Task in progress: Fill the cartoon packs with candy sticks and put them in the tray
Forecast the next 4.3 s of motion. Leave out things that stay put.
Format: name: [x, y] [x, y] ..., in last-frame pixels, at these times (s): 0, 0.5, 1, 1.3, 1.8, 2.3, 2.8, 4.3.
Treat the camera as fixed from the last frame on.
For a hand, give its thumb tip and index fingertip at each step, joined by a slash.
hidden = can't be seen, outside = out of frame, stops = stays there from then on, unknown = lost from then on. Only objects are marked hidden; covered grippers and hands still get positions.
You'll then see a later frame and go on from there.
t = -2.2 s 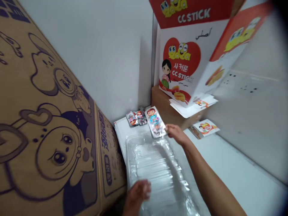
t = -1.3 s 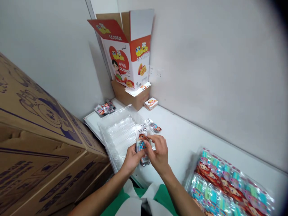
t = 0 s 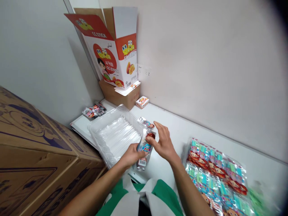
stack of cartoon boy packs: [145, 149] [148, 139] [143, 139] [146, 142] [146, 143] [146, 146] [147, 146] [148, 124]
left hand: [149, 153]/[148, 151] [141, 134]/[134, 124] [147, 140]/[148, 138] [151, 145]/[150, 143] [150, 145]/[150, 142] [152, 148]/[150, 146] [151, 149]/[150, 147] [138, 131]/[133, 126]
right hand: [150, 137]/[152, 123] [155, 143]/[153, 146] [149, 148]/[147, 149] [148, 137]/[153, 124] [153, 133]/[153, 135] [150, 135]/[149, 137] [153, 136]/[149, 135] [149, 124]/[150, 122]

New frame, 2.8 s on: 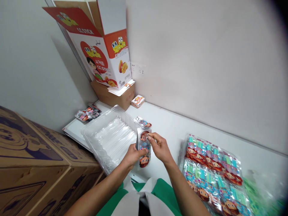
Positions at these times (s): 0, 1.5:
stack of cartoon boy packs: [144, 148] [144, 125]
left hand: [149, 151]/[148, 149] [134, 133]/[129, 128]
right hand: [149, 138]/[145, 137] [145, 125]/[146, 123]

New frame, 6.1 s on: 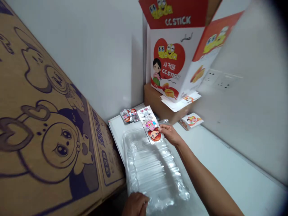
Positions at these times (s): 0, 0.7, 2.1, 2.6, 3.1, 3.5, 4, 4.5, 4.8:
stack of cartoon girl packs: [150, 125] outside hidden hidden hidden hidden hidden hidden hidden
left hand: [148, 205]/[151, 206] outside unknown
right hand: [158, 128]/[155, 130] outside unknown

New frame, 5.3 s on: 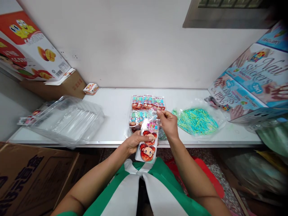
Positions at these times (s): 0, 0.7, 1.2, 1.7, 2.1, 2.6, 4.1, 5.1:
stack of cartoon girl packs: [147, 143] [147, 143] [145, 143] [146, 135] [145, 136] [145, 137] [152, 132] [173, 147]
single cartoon girl pack: [152, 128] [152, 128] [167, 112] [165, 115] [169, 115] [170, 115] [179, 118] [197, 145]
left hand: [154, 139]/[155, 136] [153, 139]/[154, 137] [150, 140]/[151, 137] [151, 135]/[155, 125] [152, 137]/[154, 127] [152, 137]/[155, 128] [159, 130]/[164, 125] [188, 148]/[190, 141]
right hand: [159, 112]/[157, 116] [154, 117]/[157, 121] [176, 104]/[174, 107] [168, 106]/[163, 109] [163, 116]/[160, 119] [165, 117]/[160, 119] [193, 109]/[182, 114] [202, 139]/[197, 143]

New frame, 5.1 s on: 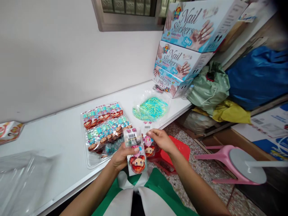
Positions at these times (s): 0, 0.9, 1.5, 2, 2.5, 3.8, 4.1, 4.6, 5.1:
stack of cartoon girl packs: [135, 152] [139, 142] [143, 138] [141, 135] [136, 135] stops
single cartoon girl pack: [148, 140] [146, 135] [148, 129] [146, 124] [144, 120] [163, 115] [167, 117] [163, 118] [159, 117]
left hand: [139, 150]/[142, 140] [144, 136]/[144, 133] [144, 129]/[143, 129] [138, 125]/[138, 128] [145, 114]/[140, 117] [161, 111]/[159, 112] [165, 112]/[163, 113] [160, 113]/[159, 113] [155, 112]/[156, 113]
right hand: [149, 133]/[148, 137] [145, 131]/[144, 138] [148, 133]/[146, 132] [143, 131]/[144, 131] [144, 117]/[145, 121] [163, 115]/[163, 117] [167, 116]/[168, 119] [154, 105]/[153, 105] [152, 105]/[152, 105]

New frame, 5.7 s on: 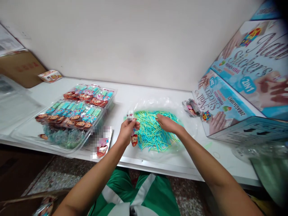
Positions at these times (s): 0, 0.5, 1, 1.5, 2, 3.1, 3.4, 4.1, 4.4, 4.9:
single cartoon girl pack: [133, 128] [139, 125] [129, 136] [143, 136] [138, 140] [137, 142] [138, 145] [133, 156] [134, 152] [136, 145]
small bunch of green and blue candy sticks: hidden hidden [145, 128] [154, 127] hidden [140, 137] [140, 139] [135, 147] [136, 144] [137, 140]
left hand: [137, 119]/[136, 120] [140, 115]/[143, 117] [132, 125]/[134, 127] [139, 125]/[142, 124] [142, 128]/[143, 129] [137, 140]/[140, 138] [142, 146]/[142, 140] [139, 138]/[145, 142] [137, 139]/[143, 138] [140, 153]/[145, 152]
right hand: [157, 121]/[157, 121] [151, 123]/[151, 125] [143, 129]/[145, 128] [157, 118]/[151, 121] unknown

